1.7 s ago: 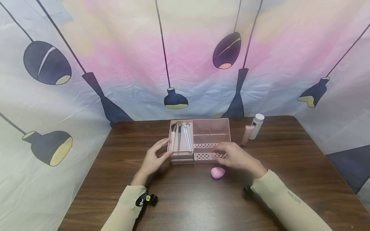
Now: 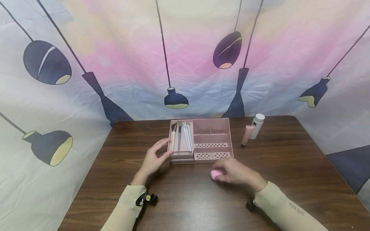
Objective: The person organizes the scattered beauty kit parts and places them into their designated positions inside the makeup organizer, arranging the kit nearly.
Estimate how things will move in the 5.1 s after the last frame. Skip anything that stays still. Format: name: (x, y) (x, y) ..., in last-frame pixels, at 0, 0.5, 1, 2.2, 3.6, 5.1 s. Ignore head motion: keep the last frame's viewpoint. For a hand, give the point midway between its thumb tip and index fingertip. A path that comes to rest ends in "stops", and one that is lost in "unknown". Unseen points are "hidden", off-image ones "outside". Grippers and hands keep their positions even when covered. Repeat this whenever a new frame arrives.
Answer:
pink makeup sponge: (217, 175) (215, 169) (208, 159) (202, 152) (204, 155) (204, 155)
right hand: (209, 176) (206, 170) (200, 160) (195, 151) (230, 121) (245, 125)

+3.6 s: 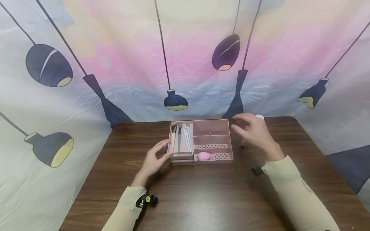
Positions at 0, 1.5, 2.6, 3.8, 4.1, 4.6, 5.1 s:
pink cosmetic tube: (243, 142) (243, 142) (246, 134) (220, 113) (210, 113) (201, 117) (197, 124)
right hand: (230, 122) (244, 126) (245, 132) (218, 107) (207, 107) (197, 113) (194, 120)

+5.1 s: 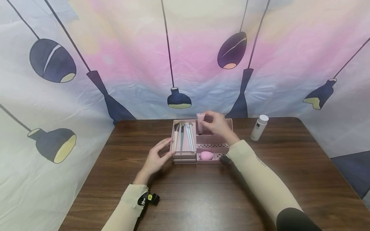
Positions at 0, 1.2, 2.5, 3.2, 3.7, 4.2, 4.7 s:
right hand: (197, 119) (197, 124) (214, 114) (238, 107) (249, 105) (256, 108) (259, 113)

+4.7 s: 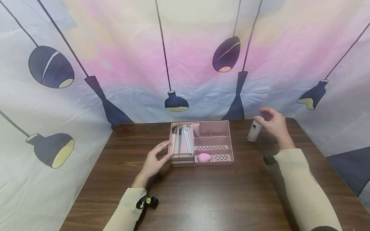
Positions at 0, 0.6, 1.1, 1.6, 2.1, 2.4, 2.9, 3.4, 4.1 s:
white cosmetic bottle: (255, 130) (255, 129) (255, 129) (255, 127) (251, 120) (246, 116) (234, 116) (224, 119) (221, 127)
right hand: (254, 114) (255, 121) (254, 123) (254, 121) (249, 113) (243, 109) (230, 109) (220, 113) (217, 120)

